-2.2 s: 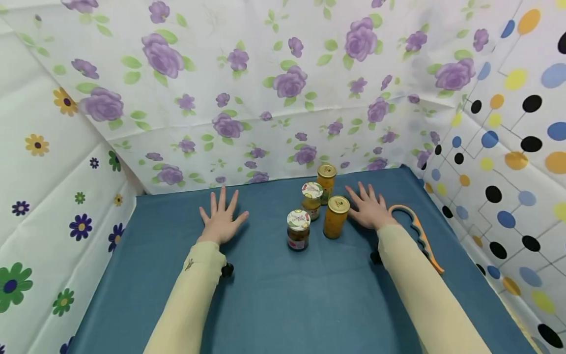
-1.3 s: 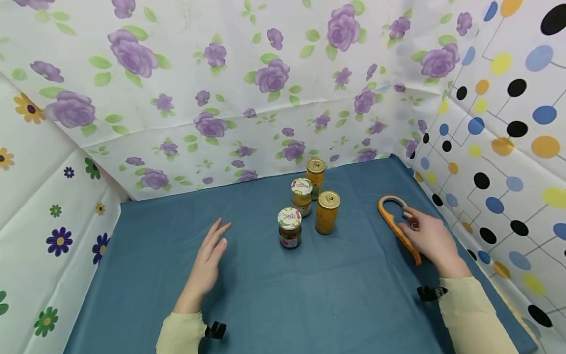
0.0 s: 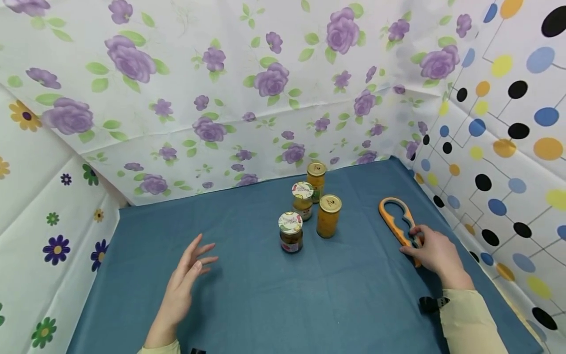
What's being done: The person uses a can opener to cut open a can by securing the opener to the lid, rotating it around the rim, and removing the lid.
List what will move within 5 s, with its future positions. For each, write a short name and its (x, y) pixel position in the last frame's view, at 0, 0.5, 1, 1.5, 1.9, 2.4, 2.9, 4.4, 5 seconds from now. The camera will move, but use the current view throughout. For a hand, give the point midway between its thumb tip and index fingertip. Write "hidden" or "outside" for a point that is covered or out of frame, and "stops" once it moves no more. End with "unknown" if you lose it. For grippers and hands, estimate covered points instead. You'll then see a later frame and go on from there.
orange jar opener: (401, 223) (401, 224) (407, 223) (412, 218) (404, 207) (382, 206) (366, 214) (349, 227) (315, 228)
left hand: (201, 243) (203, 244) (205, 246) (212, 247) (214, 244) (234, 235) (270, 231) (294, 226) (299, 233)
right hand: (399, 238) (403, 233) (414, 233) (415, 232) (400, 226) (383, 226) (370, 231) (357, 244) (329, 238)

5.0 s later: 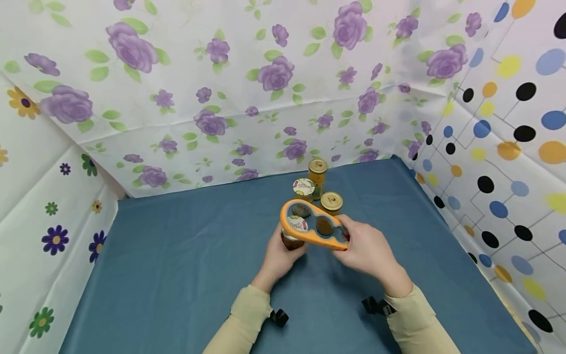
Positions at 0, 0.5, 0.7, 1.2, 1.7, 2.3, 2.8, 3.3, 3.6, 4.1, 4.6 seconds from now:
orange jar opener: (315, 225) (295, 228) (294, 227) (288, 225) (285, 226) (281, 220) (278, 220) (281, 221) (282, 224) (284, 230) (283, 235)
glass jar with dark contents: (293, 240) (295, 247) (295, 248) (289, 245) (283, 244) (281, 240) (278, 239) (280, 241) (282, 243) (286, 250) (285, 256)
white patterned jar lid: (296, 224) (299, 231) (298, 230) (293, 227) (288, 227) (283, 221) (280, 220) (284, 221) (285, 225) (287, 230) (285, 234)
left hand: (299, 230) (301, 235) (300, 234) (297, 233) (291, 232) (288, 229) (286, 229) (288, 230) (291, 232) (294, 241) (296, 250)
right hand: (329, 236) (311, 230) (309, 230) (300, 221) (295, 223) (288, 213) (293, 228) (297, 230) (299, 232) (302, 235) (301, 237)

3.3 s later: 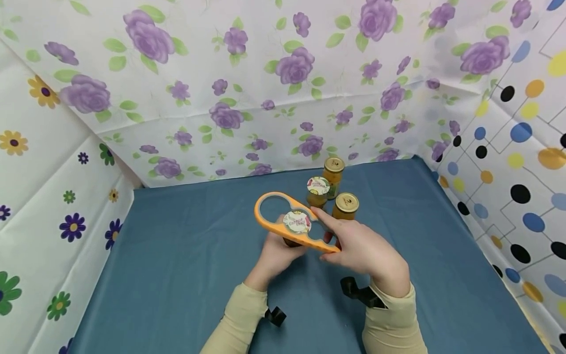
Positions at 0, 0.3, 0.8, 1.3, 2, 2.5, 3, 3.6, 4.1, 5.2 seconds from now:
orange jar opener: (294, 221) (296, 225) (297, 231) (296, 236) (295, 240) (296, 235) (299, 220) (302, 215) stops
glass jar with dark contents: (293, 242) (295, 244) (299, 252) (298, 258) (298, 262) (297, 256) (294, 244) (283, 234) (261, 220) (174, 197)
white patterned jar lid: (297, 222) (298, 226) (300, 232) (298, 236) (297, 241) (299, 235) (302, 221) (305, 215) stops
left hand: (301, 230) (304, 232) (307, 242) (308, 251) (308, 257) (305, 252) (301, 242) (290, 236) (270, 224) (180, 197)
right hand: (311, 232) (312, 234) (316, 237) (315, 239) (314, 242) (316, 238) (319, 229) stops

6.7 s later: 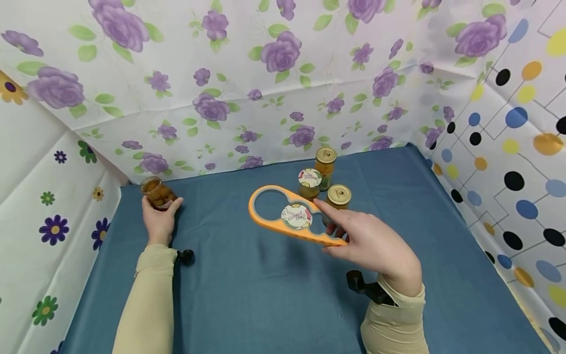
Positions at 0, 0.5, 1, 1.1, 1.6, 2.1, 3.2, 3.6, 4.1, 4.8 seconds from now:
orange jar opener: (294, 215) (293, 215) (292, 218) (292, 218) (292, 215) (289, 216) (290, 225) stops
white patterned jar lid: (296, 216) (296, 216) (295, 219) (295, 219) (294, 215) (292, 217) (293, 227) stops
left hand: (169, 192) (125, 200) (143, 207) (153, 197) (242, 192) (285, 205) (287, 218) (287, 220) stops

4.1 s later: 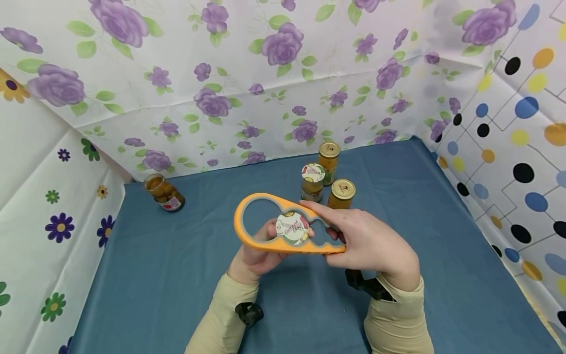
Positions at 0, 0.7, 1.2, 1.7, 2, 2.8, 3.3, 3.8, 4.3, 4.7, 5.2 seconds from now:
orange jar opener: (288, 225) (290, 223) (289, 220) (287, 222) (289, 220) (289, 221) (288, 222) (289, 222) (289, 221) (289, 218) (296, 215)
white patterned jar lid: (292, 228) (294, 226) (290, 221) (245, 208) (206, 206) (174, 220) stops
left hand: (287, 220) (290, 220) (288, 217) (247, 200) (210, 204) (174, 215) (168, 216) (169, 217) (169, 215) (162, 203) (205, 199)
right hand: (310, 227) (312, 221) (312, 219) (309, 220) (311, 218) (312, 218) (310, 218) (311, 218) (311, 217) (311, 216) (315, 215)

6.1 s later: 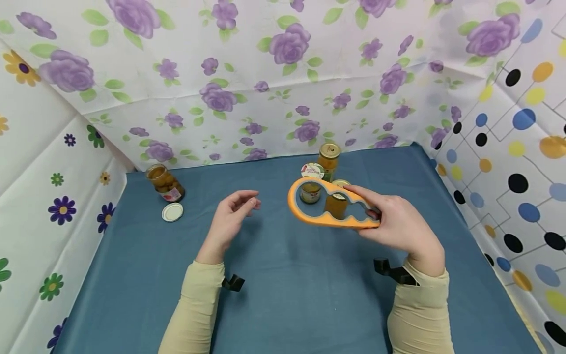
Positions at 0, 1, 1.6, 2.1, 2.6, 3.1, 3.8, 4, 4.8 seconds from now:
orange jar opener: (333, 205) (355, 191) (352, 194) (348, 195) (347, 198) (348, 198) (331, 206) (313, 214) (290, 211)
gold pull-tab can: (337, 202) (341, 197) (342, 196) (342, 197) (342, 198) (340, 200) (318, 217) (306, 222) (287, 217)
left hand: (257, 196) (343, 200) (342, 198) (342, 199) (340, 200) (341, 200) (324, 225) (314, 227) (299, 217)
right hand: (347, 206) (368, 198) (367, 201) (364, 201) (362, 203) (362, 203) (346, 206) (329, 211) (297, 216)

